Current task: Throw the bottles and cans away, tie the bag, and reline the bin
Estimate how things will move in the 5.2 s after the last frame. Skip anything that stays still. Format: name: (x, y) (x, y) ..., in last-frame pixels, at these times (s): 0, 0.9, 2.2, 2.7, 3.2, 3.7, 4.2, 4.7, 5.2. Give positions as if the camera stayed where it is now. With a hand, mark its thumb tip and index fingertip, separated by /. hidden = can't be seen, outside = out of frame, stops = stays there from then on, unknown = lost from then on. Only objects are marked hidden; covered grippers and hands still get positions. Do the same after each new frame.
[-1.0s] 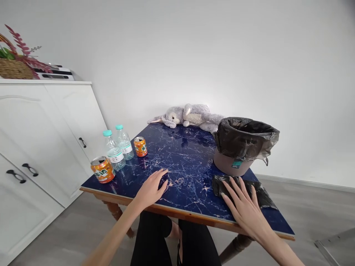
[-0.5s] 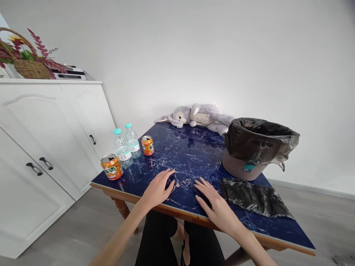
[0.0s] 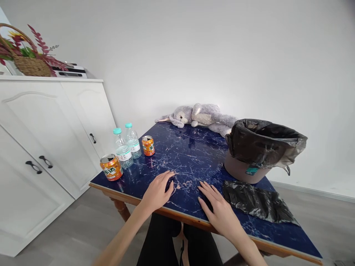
mauve plastic waste bin: (254, 160) (254, 160) (254, 160) (254, 160) (254, 160) (254, 160) (254, 160) (250, 156) (195, 157)
black trash bag: (266, 143) (266, 143) (266, 143) (266, 143) (266, 143) (266, 143) (266, 143) (257, 138) (198, 141)
left hand: (173, 182)/(176, 174) (173, 183)/(176, 176) (172, 184)/(176, 177) (144, 173)/(140, 167) unknown
right hand: (200, 200)/(198, 186) (202, 198)/(198, 188) (202, 198)/(198, 189) (203, 199)/(198, 191) (204, 198)/(198, 191) (204, 198)/(198, 191) (209, 194)/(202, 185) (256, 140)/(259, 136) (209, 143)/(211, 144)

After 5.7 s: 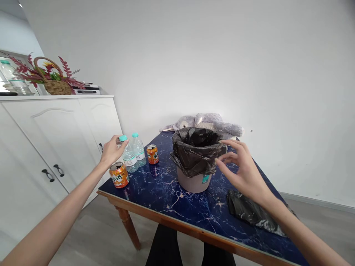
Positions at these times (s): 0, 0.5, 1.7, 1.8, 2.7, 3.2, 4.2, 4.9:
clear water bottle with teal cap: (129, 156) (116, 108) (182, 142) stops
clear water bottle with teal cap: (139, 151) (139, 151) (139, 151) (138, 151) (199, 123) hidden hidden hidden
orange soda can: (153, 154) (153, 154) (153, 154) (153, 154) (153, 154) (153, 154) (186, 113) hidden
left hand: (128, 141)/(124, 138) (113, 100)/(100, 87) (142, 133)/(139, 129) (141, 137)/(139, 134) (190, 113)/(193, 104) (170, 124)/(171, 125) (179, 115)/(177, 100) (146, 149)/(141, 140)
right hand: (218, 160)/(219, 144) (240, 194)/(240, 190) (234, 197)/(231, 196) (234, 198)/(231, 196) (233, 199)/(230, 198) stops

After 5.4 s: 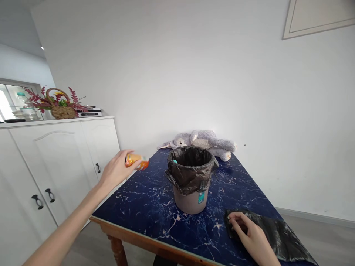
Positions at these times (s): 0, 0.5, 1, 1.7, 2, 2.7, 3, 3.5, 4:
orange soda can: (136, 162) (193, 160) (191, 166) (191, 166) (191, 166) (191, 166) (191, 166) (191, 166) hidden
mauve plastic waste bin: (191, 188) (191, 188) (191, 188) (191, 187) (190, 195) (191, 209) stops
black trash bag: (191, 170) (191, 170) (191, 170) (191, 170) (192, 176) (188, 167) (187, 161) (181, 180) (190, 167)
left hand: (141, 162)/(135, 155) (198, 150)/(192, 142) (163, 159)/(165, 175) (173, 154)/(176, 159) (174, 160)/(177, 164) (167, 157)/(161, 150) (157, 151)/(144, 138) (145, 171)/(136, 158) (154, 149)/(150, 141)
right hand: (230, 220)/(228, 220) (230, 218)/(228, 220) (221, 190)/(219, 189) (209, 159)/(212, 162) (214, 163)/(216, 165) (215, 154)/(224, 150) (226, 152)/(235, 147) (227, 159)/(228, 158) (222, 153)/(241, 162)

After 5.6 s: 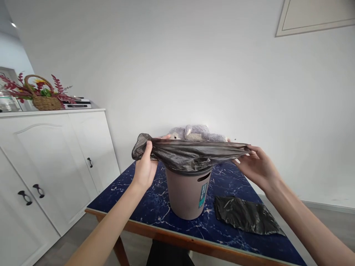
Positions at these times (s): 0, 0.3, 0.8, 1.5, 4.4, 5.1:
left hand: (152, 140)/(158, 140) (153, 136)/(153, 139) (207, 148)/(201, 148) (179, 123)/(182, 132) (187, 152)/(183, 147) (178, 146)/(179, 151)
right hand: (244, 145)/(245, 145) (231, 131)/(239, 140) (198, 112)/(205, 121) (197, 130)/(194, 133) (183, 130)/(180, 139) (194, 147)/(188, 143)

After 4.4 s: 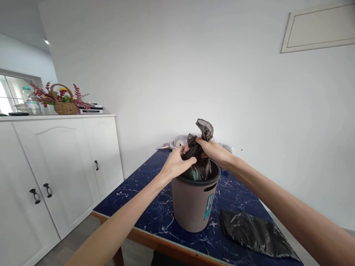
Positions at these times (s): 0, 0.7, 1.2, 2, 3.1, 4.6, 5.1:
black trash bag: (199, 160) (196, 165) (194, 166) (191, 168) (192, 170) (198, 153) (258, 155)
left hand: (195, 160)/(191, 155) (186, 154)/(187, 159) unknown
right hand: (192, 139)/(188, 147) (203, 155)/(196, 152) (204, 152)/(195, 152) (200, 169)/(193, 158) (204, 169)/(205, 172) (210, 127)/(211, 127) (265, 129)/(265, 129)

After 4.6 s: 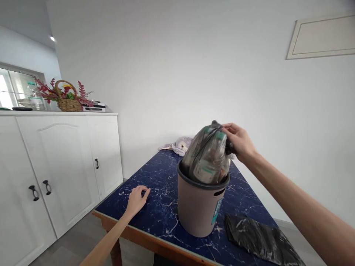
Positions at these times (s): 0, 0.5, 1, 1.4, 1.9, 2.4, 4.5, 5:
black trash bag: (207, 155) (267, 159) (252, 190) (253, 192) (249, 192) stops
black trash bag: (261, 239) (261, 239) (261, 239) (261, 239) (261, 239) (261, 239) (208, 265) (188, 248)
left hand: (150, 189)/(149, 192) (150, 188)/(149, 193) (152, 187)/(151, 194) (152, 187)/(151, 193) (153, 186)/(151, 192) (157, 191)/(155, 197) (191, 241)/(192, 246) (177, 246)/(178, 237)
right hand: (220, 129)/(221, 130) (275, 133)/(275, 133) (240, 170)/(238, 170) (223, 182)/(221, 183) (246, 227)/(244, 218) (246, 233)/(244, 224) unknown

